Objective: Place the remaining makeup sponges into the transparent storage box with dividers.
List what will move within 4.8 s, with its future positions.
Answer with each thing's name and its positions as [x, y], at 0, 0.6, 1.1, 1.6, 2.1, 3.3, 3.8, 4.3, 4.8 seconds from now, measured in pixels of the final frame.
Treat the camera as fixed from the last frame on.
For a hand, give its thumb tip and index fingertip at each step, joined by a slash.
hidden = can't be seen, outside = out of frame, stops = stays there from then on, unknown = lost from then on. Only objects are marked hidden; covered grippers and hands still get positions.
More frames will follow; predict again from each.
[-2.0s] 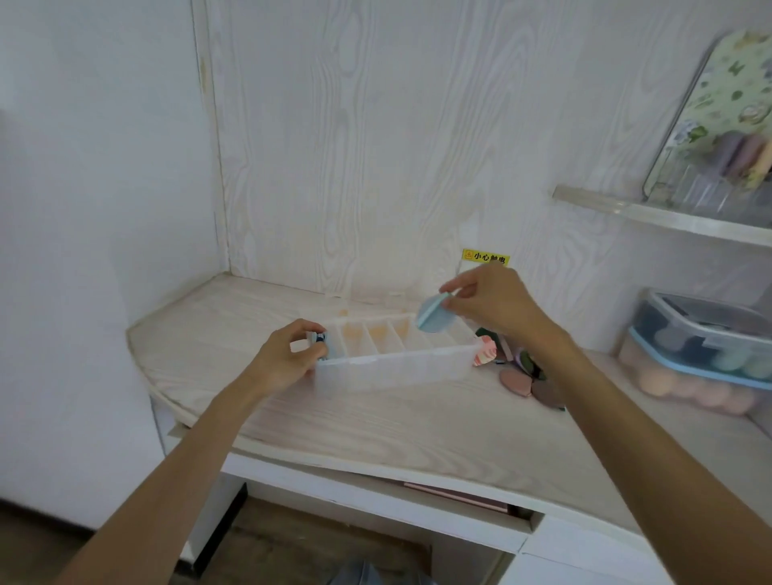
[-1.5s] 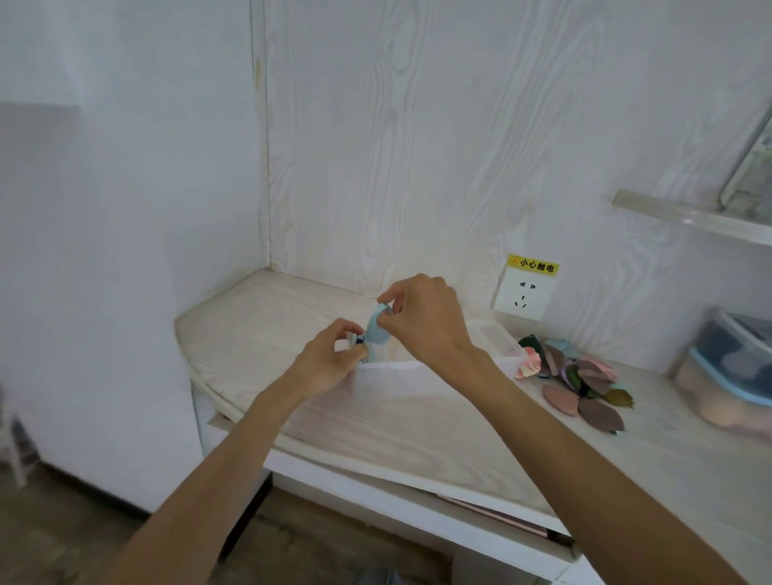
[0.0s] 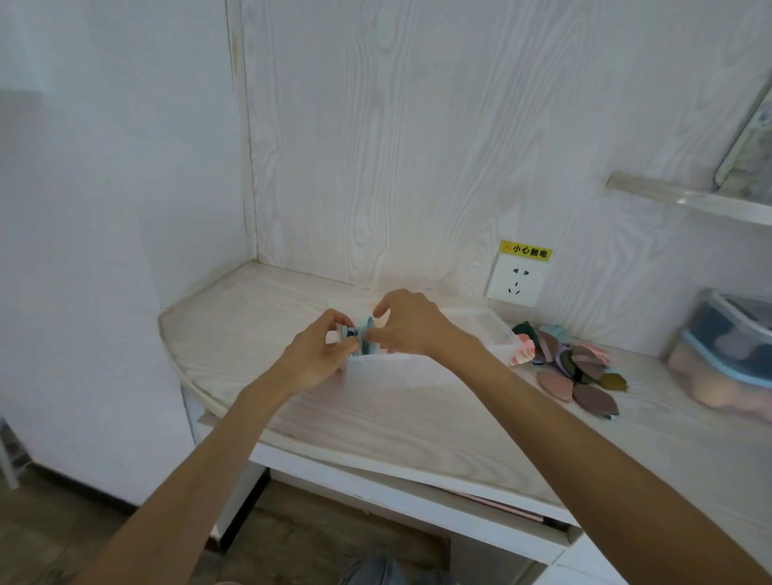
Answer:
light blue puff: [368, 338] [368, 339] [362, 362] [367, 344] [367, 341] [353, 342] [354, 349] [361, 345] [364, 342]
left hand: [357, 335]/[352, 325] [344, 321]/[343, 310] [337, 343]/[346, 346] [364, 329]/[368, 316] [372, 345]/[356, 319] [355, 334]/[348, 319] [350, 318]/[347, 321] [359, 330]/[351, 324] [342, 316]/[354, 312]
right hand: [362, 330]/[378, 317] [372, 322]/[377, 327] [360, 334]/[358, 334] [371, 333]/[382, 338] [364, 333]/[382, 343] [355, 336]/[366, 324] [350, 338]/[362, 341] [361, 332]/[357, 321] [368, 332]/[360, 324]

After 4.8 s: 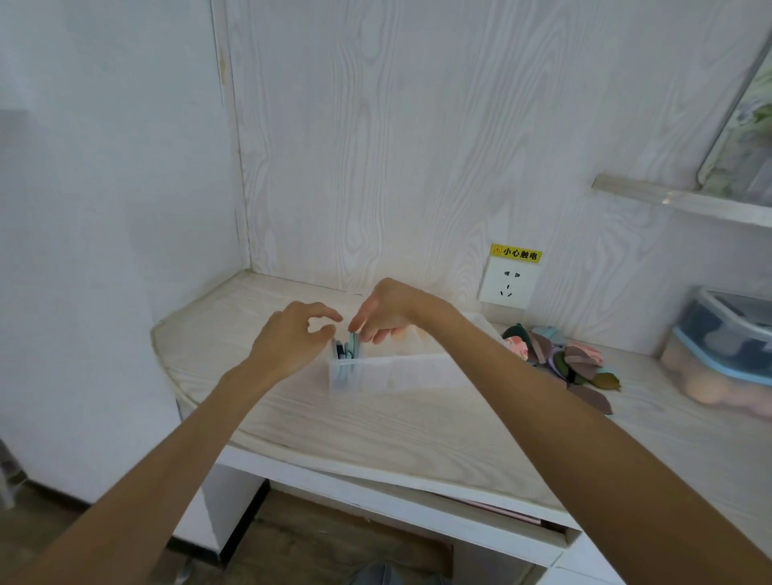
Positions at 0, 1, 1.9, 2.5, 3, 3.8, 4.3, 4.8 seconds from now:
pink and white patterned puff: [516, 349] [516, 349] [393, 327] [375, 350] [371, 338] stops
bright pink puff: [590, 355] [590, 355] [590, 355] [590, 355] [590, 355] [574, 303] [385, 342] [380, 342]
left hand: [335, 323]/[346, 319] [363, 329]/[361, 323] [354, 321]/[350, 305] [365, 330]/[369, 328] [375, 342]/[371, 334] [376, 340]/[372, 329] [375, 338]/[366, 326] [385, 344]/[376, 327]
right hand: [361, 339]/[352, 331] [541, 339]/[531, 337] [392, 313]/[394, 313] [391, 329]/[392, 340] [583, 319]/[563, 312] [580, 297]/[578, 290] [379, 333]/[391, 341] [384, 322]/[391, 337]

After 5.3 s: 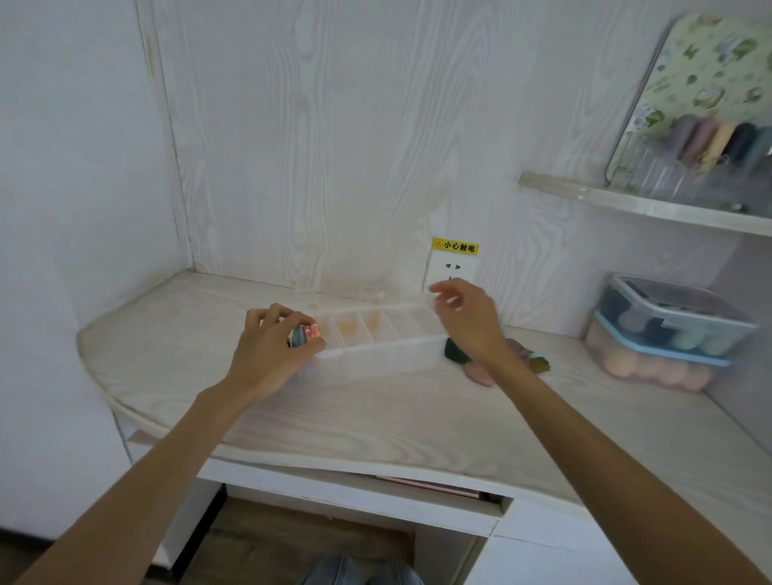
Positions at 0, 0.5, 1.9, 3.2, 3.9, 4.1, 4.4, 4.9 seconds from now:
purple puff: hidden [490, 346] [483, 359] [330, 332] hidden hidden hidden hidden
left hand: [324, 334]/[315, 324] [320, 336]/[315, 321] [322, 338]/[317, 322] [331, 338]/[319, 312] [296, 347]/[314, 306] [302, 330]/[315, 313] [339, 321]/[352, 314] [342, 327]/[353, 332]
right hand: [443, 297]/[427, 288] [499, 356]/[503, 354] [490, 351]/[491, 353] [326, 310]/[331, 316] [329, 345]/[314, 329] [321, 339]/[309, 330] [442, 289]/[435, 280] [458, 322]/[463, 339]

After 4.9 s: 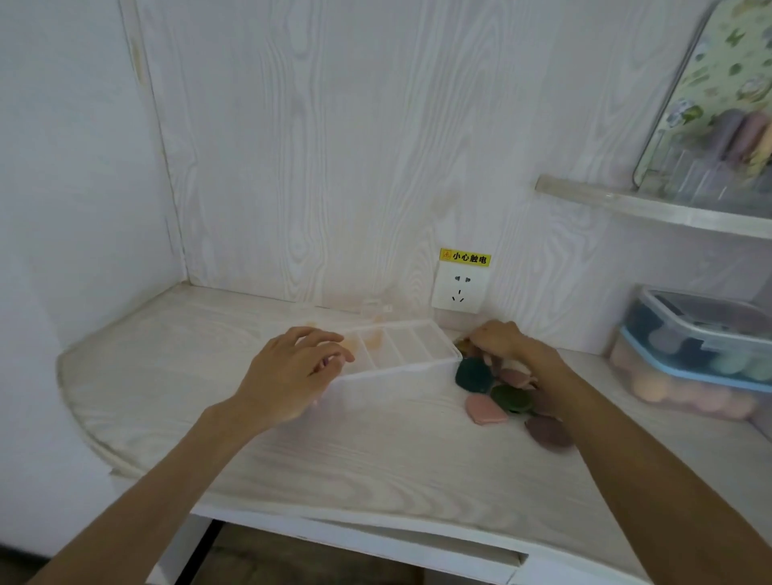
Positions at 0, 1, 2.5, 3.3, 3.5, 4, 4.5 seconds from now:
purple puff: hidden [328, 364] [312, 352] stops
pale blue round puff: hidden [420, 280] [325, 353] stops
blue round puff with pale strap: hidden hidden hidden [460, 366] [460, 366] [422, 296] [335, 349]
left hand: [339, 355]/[353, 355] [330, 350]/[337, 320] [339, 355]/[334, 347] [336, 351]/[335, 343] [336, 352]/[332, 339] [336, 354]/[332, 337] [342, 351]/[335, 330]
right hand: [469, 339]/[474, 358] [427, 287]/[424, 283] [472, 393]/[504, 362] [485, 354]/[497, 353] [478, 357]/[478, 353] [438, 295]/[439, 287] [339, 346]/[338, 357]

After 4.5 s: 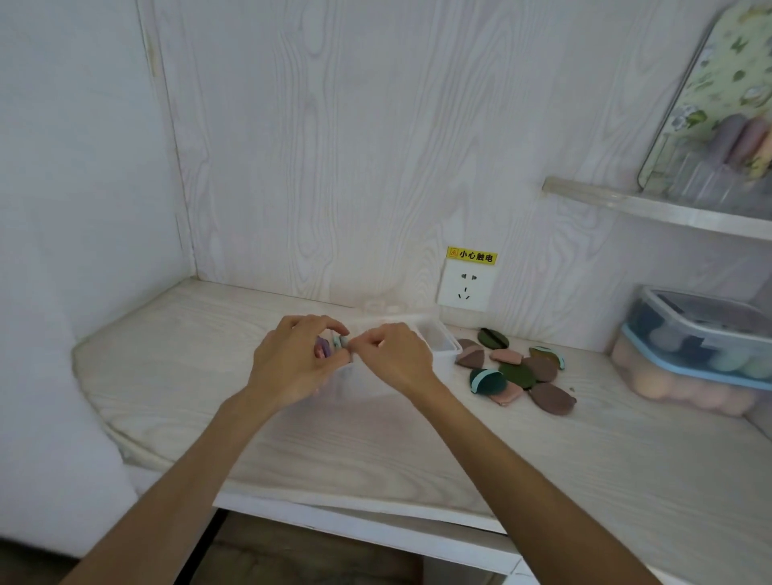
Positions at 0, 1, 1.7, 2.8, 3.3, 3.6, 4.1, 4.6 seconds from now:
pale blue round puff: [335, 345] [332, 345] [319, 346] hidden hidden hidden hidden hidden
blue round puff with pale strap: [345, 344] [341, 345] [327, 346] [326, 344] hidden hidden hidden hidden
blue round puff with dark strap: hidden hidden [443, 279] [334, 351] stops
dusty pink puff: [507, 356] [507, 356] [507, 356] [507, 356] [507, 356] [507, 356] [503, 359] [521, 341]
left hand: [353, 346]/[345, 325] [345, 349]/[343, 331] [333, 349]/[333, 332] [343, 340]/[334, 328] [330, 339]/[332, 328] stops
right hand: [350, 340]/[348, 351] [455, 348]/[463, 353] [450, 273]/[451, 265] [356, 340]/[355, 340] [381, 339]/[364, 335] [480, 319]/[465, 324] [501, 356]/[507, 350] [527, 331]/[532, 351]

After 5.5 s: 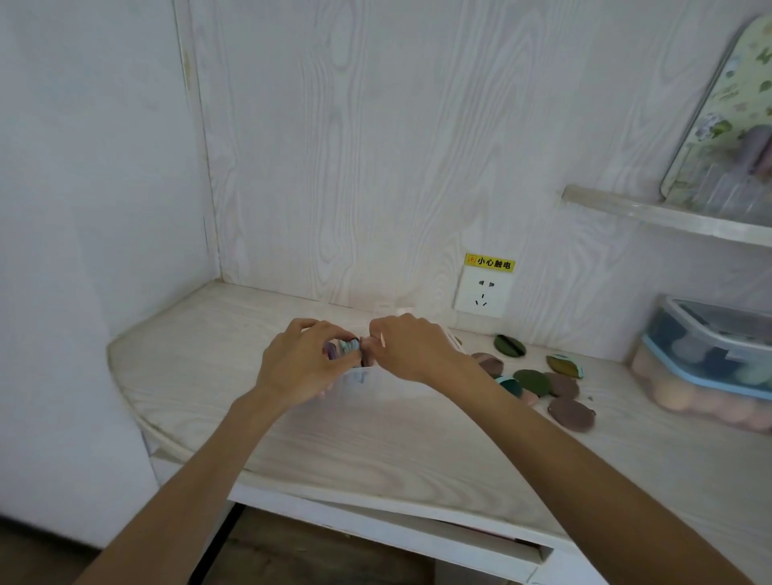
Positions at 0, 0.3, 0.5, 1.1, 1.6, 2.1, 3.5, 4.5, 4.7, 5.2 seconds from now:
olive brown round puff: hidden hidden hidden hidden [498, 320] [411, 346] [400, 349] stops
olive green teardrop puff: [532, 381] [532, 381] [532, 381] [532, 381] [532, 381] [532, 381] [533, 359] [411, 351] stops
dark teal puff with pale strap: [510, 387] [510, 387] [510, 387] [510, 387] [510, 387] [510, 387] [510, 387] [510, 387] [510, 387] [500, 317]
transparent divided storage box: [380, 359] [380, 359] [380, 359] [376, 362] [364, 360] [398, 362] stops
left hand: [359, 345]/[352, 331] [340, 328]/[355, 326] [344, 335]/[358, 334] [379, 353]/[380, 340] [365, 348]/[370, 334] [383, 331]/[395, 335] [408, 345]/[405, 341] [413, 349]/[406, 333] stops
right hand: [369, 334]/[380, 343] [368, 344]/[365, 348] [369, 343]/[366, 345] [462, 327]/[466, 325] [493, 320]/[502, 304] [406, 331]/[416, 344] [542, 362]/[542, 346] [440, 328]/[432, 343] [505, 361]/[533, 374] [499, 305]/[503, 304]

